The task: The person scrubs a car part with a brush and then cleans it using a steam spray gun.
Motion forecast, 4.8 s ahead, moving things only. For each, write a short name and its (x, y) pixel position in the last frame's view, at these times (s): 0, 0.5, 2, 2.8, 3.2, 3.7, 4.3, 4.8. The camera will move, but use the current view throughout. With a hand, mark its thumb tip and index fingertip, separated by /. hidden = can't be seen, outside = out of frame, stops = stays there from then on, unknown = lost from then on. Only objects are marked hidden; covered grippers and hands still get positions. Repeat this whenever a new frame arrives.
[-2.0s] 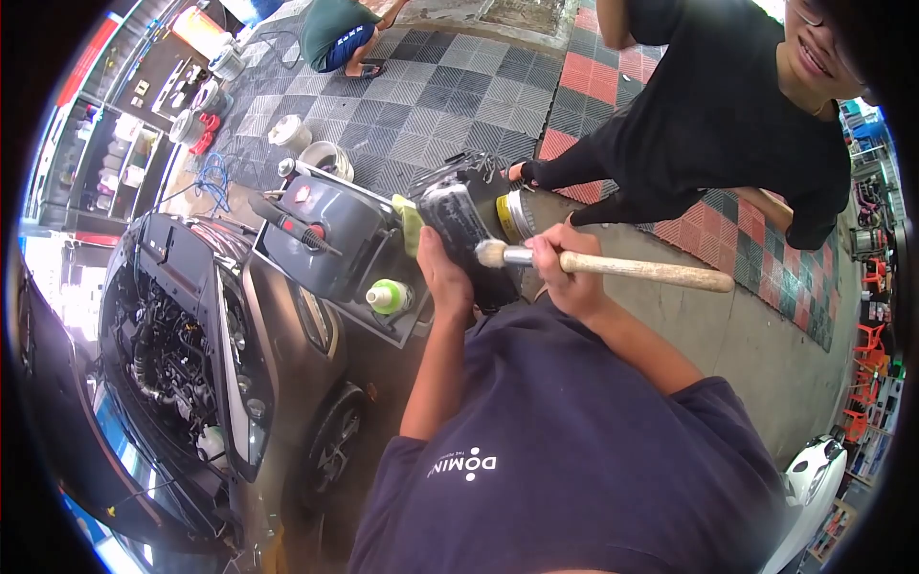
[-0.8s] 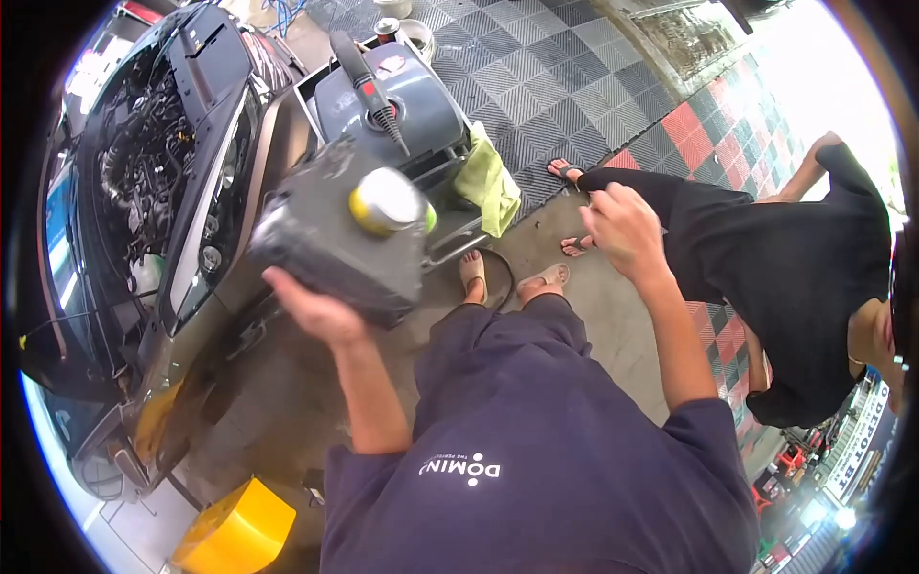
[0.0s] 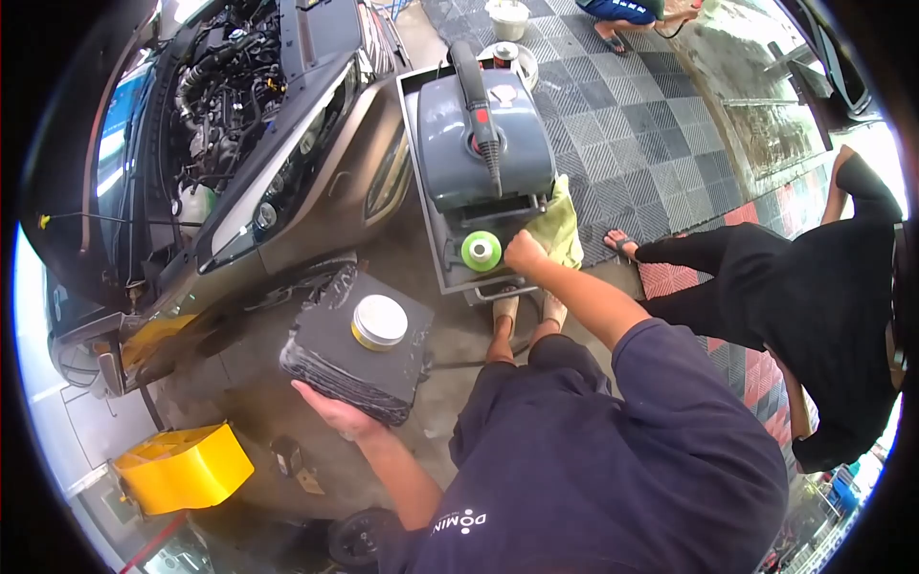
black plastic air filter housing with yellow-rimmed cap: (359, 344) (558, 266) (657, 81) (757, 74) (755, 61) (737, 50) (692, 52) (657, 51)
gray steam spray gun with red button: (478, 112) (478, 112) outside (586, 49) (599, 53) (598, 39) outside outside
left hand: (292, 385)/(307, 345) (480, 272)/(519, 234) (782, 102)/(743, 116) (787, 83)/(779, 98) (782, 70)/(775, 84) (767, 61)/(756, 73) (711, 64)/(690, 61) (687, 64)/(655, 68)
right hand: (515, 263)/(519, 261) (628, 252)/(613, 270) outside (600, 40)/(563, 40) (608, 39)/(577, 46) (609, 25)/(581, 31) outside outside

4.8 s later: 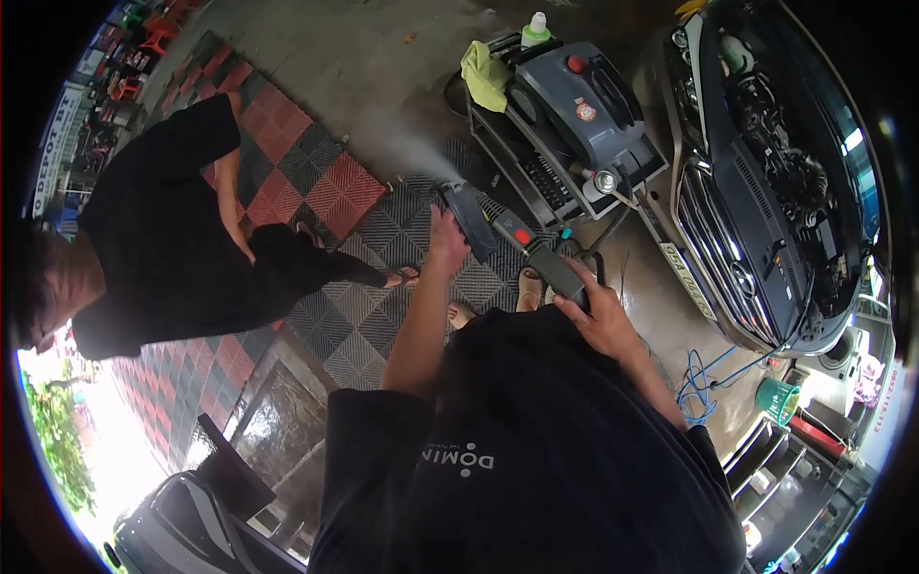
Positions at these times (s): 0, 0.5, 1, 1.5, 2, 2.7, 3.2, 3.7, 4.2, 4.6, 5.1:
black plastic air filter housing with yellow-rimmed cap: (468, 218) (470, 215) (470, 207) (472, 209) (472, 210) (472, 205) (466, 208) (464, 210) (476, 207) (486, 209) (486, 208)
gray steam spray gun with red button: (531, 248) (540, 257) (545, 260) (547, 264) (545, 268) (552, 279) (559, 282) (555, 289) (552, 285) (544, 282) (535, 265)
right hand: (560, 300)/(568, 258) (564, 303)/(572, 264) (568, 305)/(574, 265) (570, 309)/(576, 268) (569, 313)/(575, 273) (575, 323)/(580, 283) (581, 328)/(587, 291) (579, 335)/(585, 294) (576, 333)/(581, 288) (569, 329)/(576, 285) (562, 316)/(566, 272)

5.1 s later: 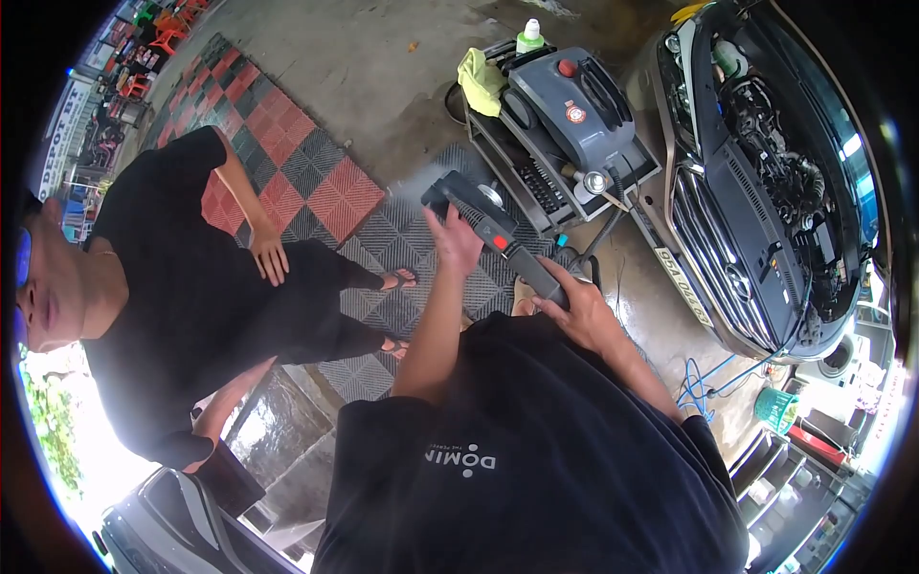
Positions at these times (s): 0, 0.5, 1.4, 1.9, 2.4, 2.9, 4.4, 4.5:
black plastic air filter housing with yellow-rimmed cap: (471, 202) (460, 205) (444, 204) (452, 212) (436, 207) (440, 213) (450, 228) (447, 225)
gray steam spray gun with red button: (513, 253) (516, 255) (516, 262) (517, 247) (522, 278) (518, 261) (537, 259) (540, 261)
left hand: (421, 207)/(465, 187) (441, 202)/(460, 192) (403, 199)/(437, 188) (414, 201)/(447, 195) (408, 194)/(433, 191) (413, 198)/(438, 199) (464, 248)/(450, 231) (458, 245)/(444, 230)
right hand: (539, 302)/(545, 259) (542, 305)/(549, 261) (546, 308)/(549, 267) (544, 295)/(545, 255) (554, 322)/(553, 281) (550, 308)/(548, 267) (566, 301)/(568, 264) (568, 302)/(569, 265)

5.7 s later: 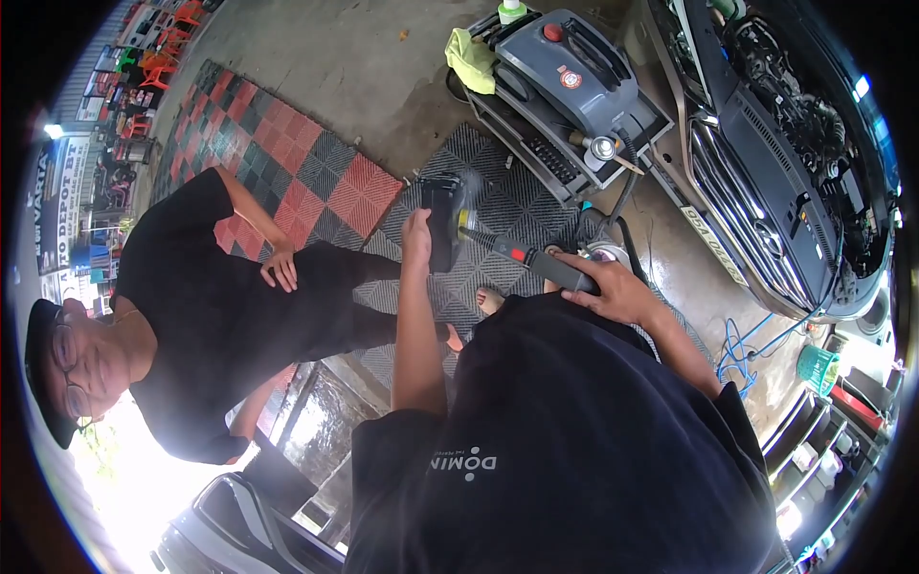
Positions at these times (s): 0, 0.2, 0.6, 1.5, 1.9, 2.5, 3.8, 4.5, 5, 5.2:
gray steam spray gun with red button: (531, 260) (529, 265) (527, 276) (537, 255) (546, 242) (546, 238) (556, 237) (554, 229) stops
left hand: (424, 210)/(432, 217) (425, 210)/(435, 216) (423, 209)/(426, 209) (424, 213)/(433, 214) (462, 223)/(455, 215) (467, 235)/(452, 219) (463, 240)/(452, 219) (464, 248)/(452, 224) stops
right hand: (569, 297)/(558, 253) (567, 298)/(558, 258) (565, 308)/(556, 270) (577, 296)/(567, 254) (582, 285)/(577, 241) (582, 280)/(577, 237) (589, 276)/(586, 237) (592, 272)/(584, 233) stops

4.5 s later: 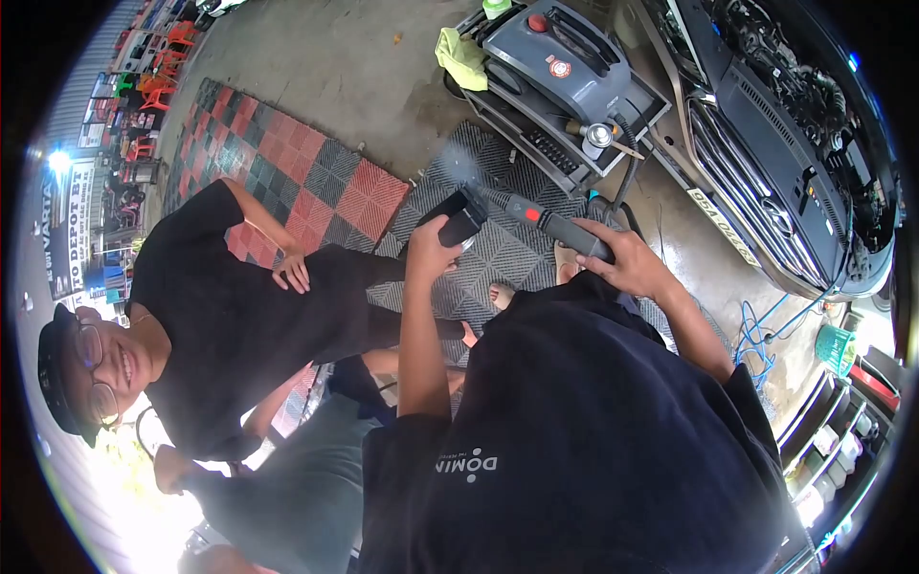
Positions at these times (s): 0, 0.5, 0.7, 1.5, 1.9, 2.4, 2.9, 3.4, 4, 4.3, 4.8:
left hand: (462, 246)/(449, 223) (458, 247)/(453, 223) (458, 249)/(453, 224) (454, 244)/(447, 228) (454, 248)/(440, 229) (452, 249)/(439, 227) (444, 237)/(437, 220) (445, 235)/(438, 216) (441, 239)/(434, 219) (443, 240)/(436, 221) (450, 241)/(442, 220)

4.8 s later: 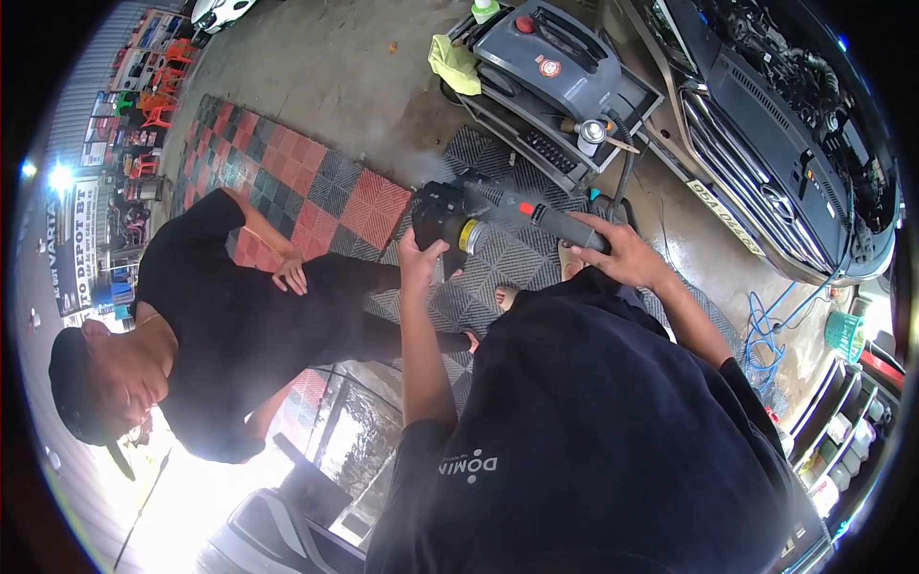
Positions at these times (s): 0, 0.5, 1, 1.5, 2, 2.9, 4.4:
black plastic air filter housing with yellow-rimmed cap: (442, 222) (428, 207) (394, 167) (343, 115) (345, 95) (340, 96) (335, 96)
gray steam spray gun with red button: (540, 215) (537, 202) (481, 153) (409, 102) (382, 104) (375, 84) (380, 86)
left hand: (446, 243)/(438, 222) (433, 226)/(423, 210) (391, 184)/(382, 175) (325, 132)/(324, 124) (326, 104)/(333, 102) (315, 104)/(328, 99) (309, 111)/(315, 102)
right hand: (579, 252)/(572, 216) (579, 238)/(569, 204) (519, 177)/(514, 153) (424, 120)/(434, 102) (394, 120)/(404, 100) (384, 102)/(396, 81) (388, 102)/(401, 85)

